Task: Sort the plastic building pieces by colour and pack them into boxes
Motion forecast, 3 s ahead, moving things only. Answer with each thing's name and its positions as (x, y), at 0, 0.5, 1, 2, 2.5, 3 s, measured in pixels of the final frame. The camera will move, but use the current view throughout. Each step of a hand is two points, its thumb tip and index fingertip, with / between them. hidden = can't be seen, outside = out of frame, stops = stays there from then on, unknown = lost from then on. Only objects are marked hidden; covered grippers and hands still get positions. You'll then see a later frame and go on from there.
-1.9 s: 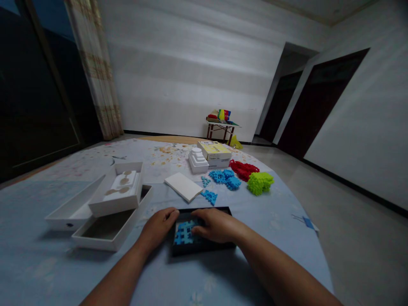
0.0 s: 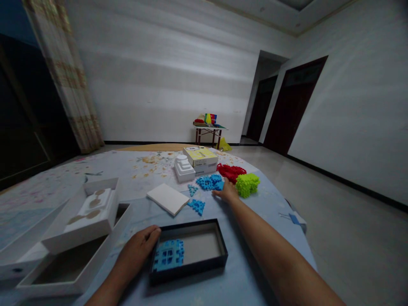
stack of solid blue tiles: (219, 186) (220, 198) (219, 207) (193, 249) (189, 250) (189, 250)
right hand: (215, 192)/(225, 179) (219, 207)/(218, 191) (219, 218)/(213, 198) (204, 243)/(193, 227) (205, 218)/(199, 212) (199, 178)/(207, 173)

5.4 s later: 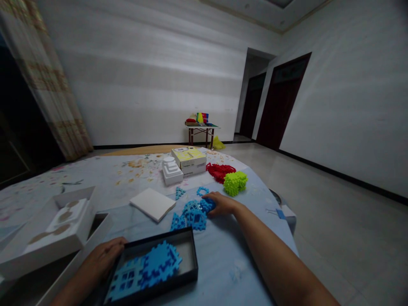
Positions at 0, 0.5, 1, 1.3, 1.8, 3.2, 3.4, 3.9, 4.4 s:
stack of solid blue tiles: (161, 262) (161, 262) (161, 262) (161, 262) (157, 269) hidden hidden (147, 274) (156, 269)
stack of blue square tiles: (207, 205) (212, 202) (213, 204) (214, 204) (214, 204) (192, 222) (186, 239) (178, 251) (180, 254)
left hand: (124, 246)/(127, 253) (127, 243)/(127, 255) (127, 243)/(127, 256) (127, 244)/(126, 258) (161, 252)/(169, 243) (170, 261)/(183, 262) (164, 265)/(177, 268) (145, 247)/(158, 249) (153, 260)/(159, 253)
right hand: (210, 219)/(202, 198) (212, 215)/(208, 195) (213, 218)/(208, 196) (215, 217)/(208, 196) (215, 215)/(208, 198) (194, 243)/(181, 213) (188, 261)/(173, 228) (181, 273)/(169, 240) (181, 261)/(172, 238)

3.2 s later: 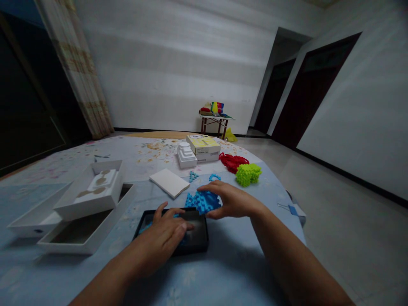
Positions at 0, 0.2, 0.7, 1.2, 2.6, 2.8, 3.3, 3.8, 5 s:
stack of solid blue tiles: hidden hidden (170, 234) (174, 234) stops
stack of blue square tiles: (207, 201) (200, 214) (192, 224) (194, 226) (196, 230) (195, 229) stops
bunch of blue arched window tiles: (206, 193) (206, 193) (206, 193) (206, 193) (206, 193) (206, 193) (207, 196) (206, 195) (196, 200)
left hand: (187, 229)/(197, 233) (182, 230)/(193, 236) (168, 213)/(176, 218) (171, 227)/(175, 222) (171, 238)/(174, 237) (173, 235)/(175, 231) (148, 202)/(147, 203) (148, 205)/(149, 206) (150, 205)/(153, 210)
right hand: (209, 218)/(197, 191) (202, 232)/(189, 203) (194, 241)/(184, 213) (195, 231)/(188, 211) (192, 243)/(189, 233) (194, 236)/(188, 224) (209, 209)/(206, 191) (211, 210)/(208, 192) (197, 214)/(190, 192)

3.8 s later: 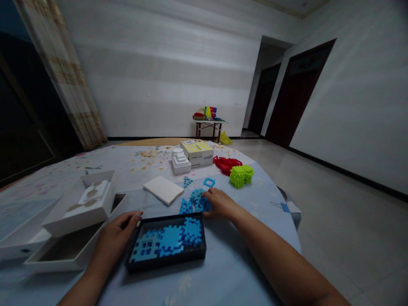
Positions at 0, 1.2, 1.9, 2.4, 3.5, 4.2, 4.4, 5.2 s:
bunch of blue arched window tiles: (201, 200) (189, 206) (148, 247) stops
blue open frame tile: (209, 182) (209, 182) (209, 182) (204, 180) (212, 182) (199, 195) stops
blue four-pane window tile: hidden hidden (198, 199) (198, 199) (198, 199) hidden hidden (210, 191)
right hand: (206, 214)/(202, 196) (190, 218)/(183, 197) (155, 246)/(152, 231) (196, 184)/(196, 178) (208, 188)/(212, 178) (192, 204)/(201, 190) (194, 205)/(200, 192) (207, 190)/(208, 188)

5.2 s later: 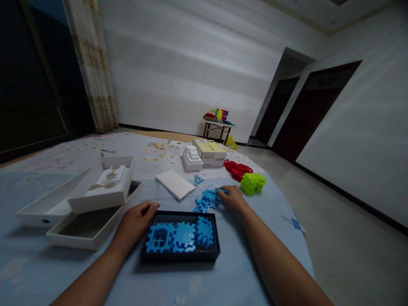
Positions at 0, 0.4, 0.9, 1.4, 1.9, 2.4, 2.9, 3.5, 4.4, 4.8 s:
blue open frame tile: (210, 196) (210, 196) (210, 196) (210, 196) (210, 196) (211, 195) (187, 232) (188, 236) stops
blue four-pane window tile: (220, 193) (224, 188) (184, 202) (173, 217) (173, 217) (168, 212) (168, 212) (172, 214) stops
left hand: (159, 204)/(160, 208) (159, 204)/(160, 209) (159, 204)/(160, 209) (160, 204)/(161, 209) (170, 208)/(172, 202) (169, 213)/(171, 210) (167, 215)/(169, 210) (170, 214)/(170, 214) (165, 208)/(165, 210) (172, 215)/(174, 213)
right hand: (219, 191)/(219, 190) (224, 190)/(225, 186) (182, 203)/(179, 199) (188, 201)/(185, 194) (216, 186)/(215, 183) (213, 202)/(210, 190) (199, 245)/(185, 210) (214, 194)/(214, 187) (208, 209)/(207, 193) (209, 206)/(207, 196)

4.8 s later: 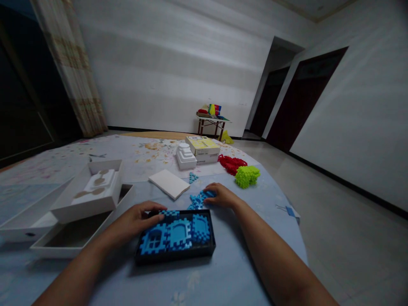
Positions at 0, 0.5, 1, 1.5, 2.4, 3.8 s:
blue four-pane window tile: (168, 213) (163, 213) (165, 220) (160, 222) stops
solid blue square tile: (207, 196) (207, 195) (206, 196) (208, 194) (208, 194) (203, 185)
left hand: (165, 216)/(168, 213) (161, 214)/(163, 212) (160, 221)/(162, 219) (155, 235)/(160, 201) (150, 245)/(157, 205) (147, 218)/(150, 214)
right hand: (204, 203)/(202, 193) (204, 203)/(202, 193) (205, 203)/(202, 193) (186, 238)/(181, 216) (200, 201)/(198, 186) (208, 190)/(203, 183)

